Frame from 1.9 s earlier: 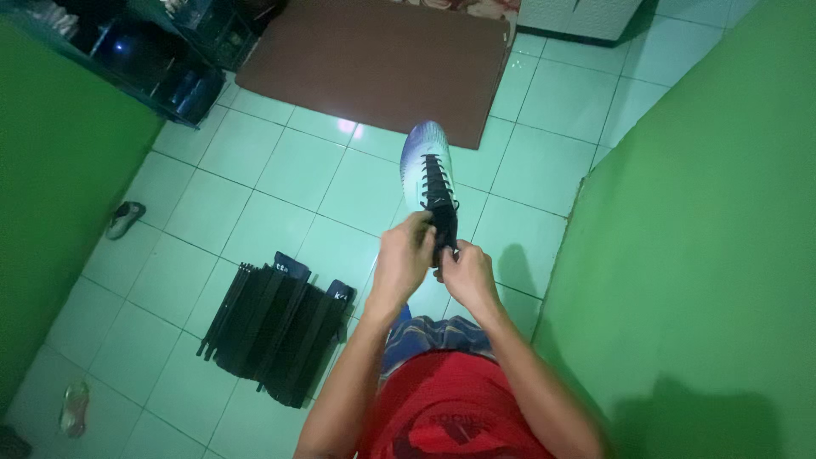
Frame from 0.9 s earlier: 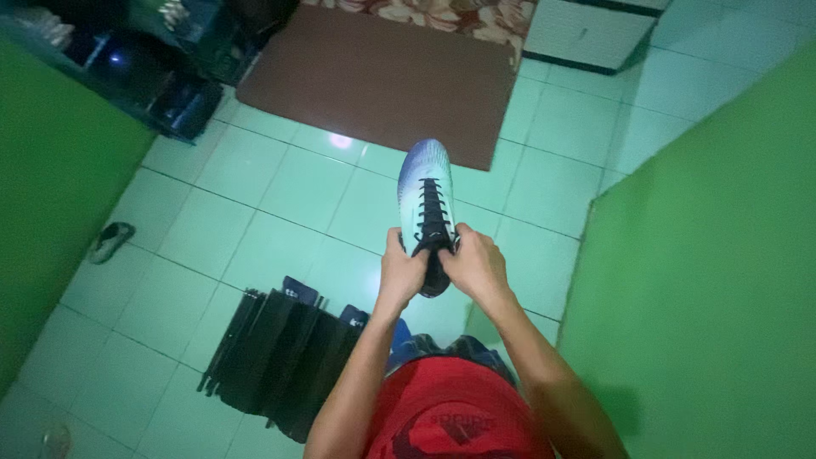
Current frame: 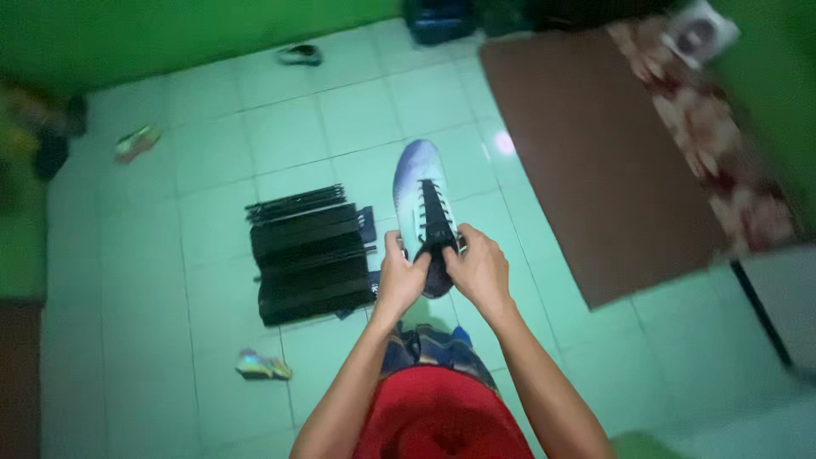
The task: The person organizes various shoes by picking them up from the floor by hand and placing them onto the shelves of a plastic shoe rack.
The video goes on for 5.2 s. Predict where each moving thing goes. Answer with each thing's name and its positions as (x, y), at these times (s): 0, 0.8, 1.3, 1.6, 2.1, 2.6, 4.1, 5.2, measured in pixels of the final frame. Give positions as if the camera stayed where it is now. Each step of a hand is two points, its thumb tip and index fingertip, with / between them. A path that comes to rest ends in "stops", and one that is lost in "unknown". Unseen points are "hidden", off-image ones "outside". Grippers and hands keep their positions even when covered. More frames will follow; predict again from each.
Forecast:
white and purple soccer cleat: (426, 214) (82, 297) outside outside outside outside outside outside
left hand: (425, 251)/(407, 233) (99, 330)/(98, 314) outside outside outside outside outside outside
right hand: (450, 249)/(458, 237) (126, 292)/(126, 283) outside outside outside outside outside outside

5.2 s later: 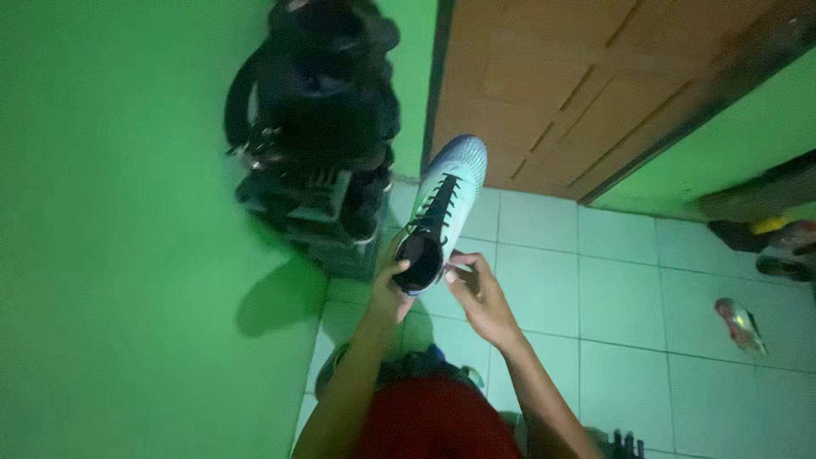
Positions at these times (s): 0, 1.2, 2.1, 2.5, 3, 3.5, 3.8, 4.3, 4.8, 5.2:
white and purple soccer cleat: (440, 214) (401, 56) (309, 159) (295, 170) (318, 169) (344, 216) (342, 257) (347, 277) (336, 243) (325, 226)
left hand: (406, 263)/(416, 235) (342, 77)/(369, 75) (272, 234)/(273, 209) (266, 244)/(269, 221) (311, 245)/(309, 226) (337, 285)/(333, 261) (341, 307)/(347, 291) (342, 312)/(350, 306) (331, 270)/(330, 269) (325, 246)/(313, 256)
right hand: (449, 274)/(452, 262) (440, 10)/(435, 4) (322, 114)/(312, 98) (309, 154)/(296, 105) (322, 149)/(299, 116) (343, 168)/(330, 157) (344, 211)/(341, 213) (349, 244)/(353, 244) (344, 217)/(350, 219) (338, 204)/(332, 197)

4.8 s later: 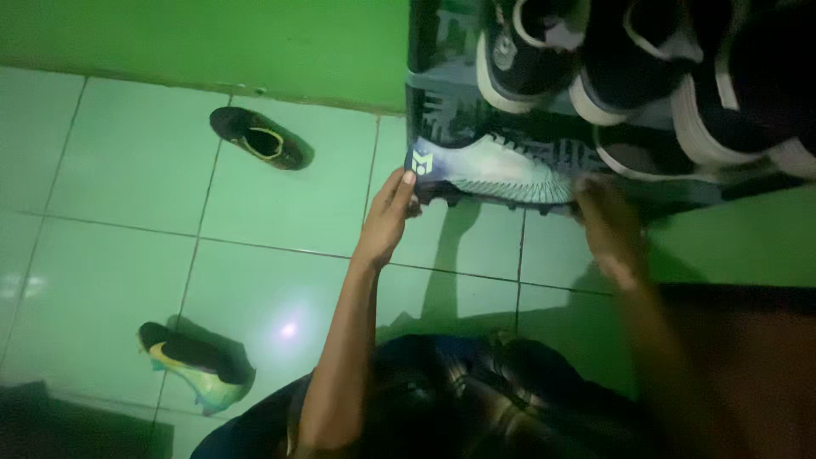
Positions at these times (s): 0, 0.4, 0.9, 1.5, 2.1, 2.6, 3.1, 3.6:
white and purple soccer cleat: (495, 173) (545, 132) (543, 92) hidden hidden hidden hidden hidden
left hand: (410, 173)/(423, 169) (485, 144)/(454, 118) (488, 98)/(459, 69) (484, 81)/(460, 67) (489, 72)/(467, 68) (485, 79)/(464, 61) (482, 85)/(468, 70) (489, 80)/(470, 53)
right hand: (582, 182)/(573, 200) (619, 157)/(637, 135) (593, 117)/(601, 110) (577, 111)/(581, 116) (576, 126)/(589, 115) (572, 128)/(586, 114) (570, 130)/(576, 130) (566, 118)/(575, 120)

